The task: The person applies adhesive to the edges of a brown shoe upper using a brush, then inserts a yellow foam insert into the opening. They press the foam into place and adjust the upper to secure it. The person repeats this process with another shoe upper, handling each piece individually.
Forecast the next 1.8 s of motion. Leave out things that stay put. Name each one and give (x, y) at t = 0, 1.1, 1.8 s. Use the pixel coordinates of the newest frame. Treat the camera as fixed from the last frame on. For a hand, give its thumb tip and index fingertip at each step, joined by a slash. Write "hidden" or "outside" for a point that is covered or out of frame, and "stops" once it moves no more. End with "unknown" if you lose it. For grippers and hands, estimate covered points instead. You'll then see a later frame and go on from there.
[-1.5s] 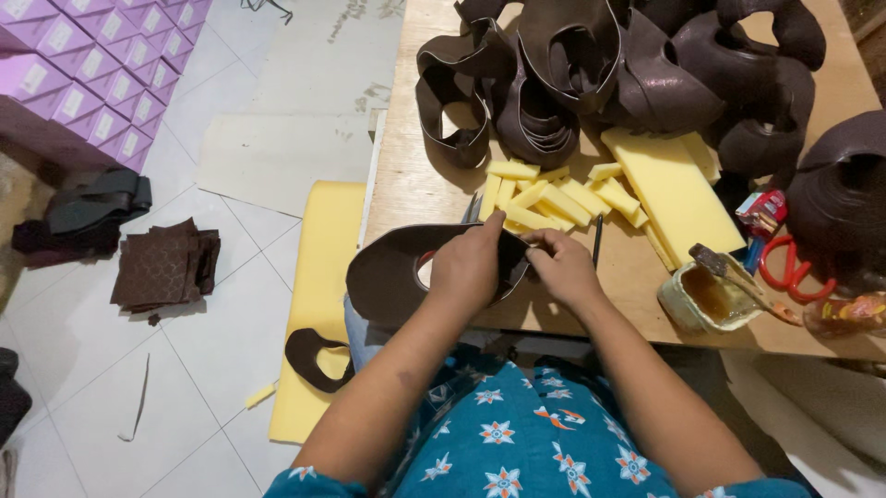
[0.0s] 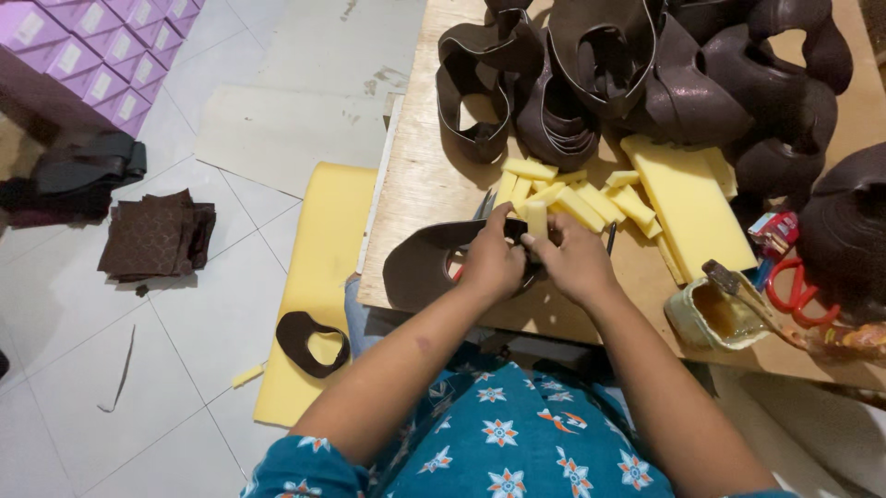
brown shoe upper: (440, 260) (438, 232) (438, 255)
small yellow foam strip: (537, 221) (542, 214) (527, 252)
right hand: (527, 239)/(539, 225) (535, 232)/(526, 225) (531, 251)/(538, 248)

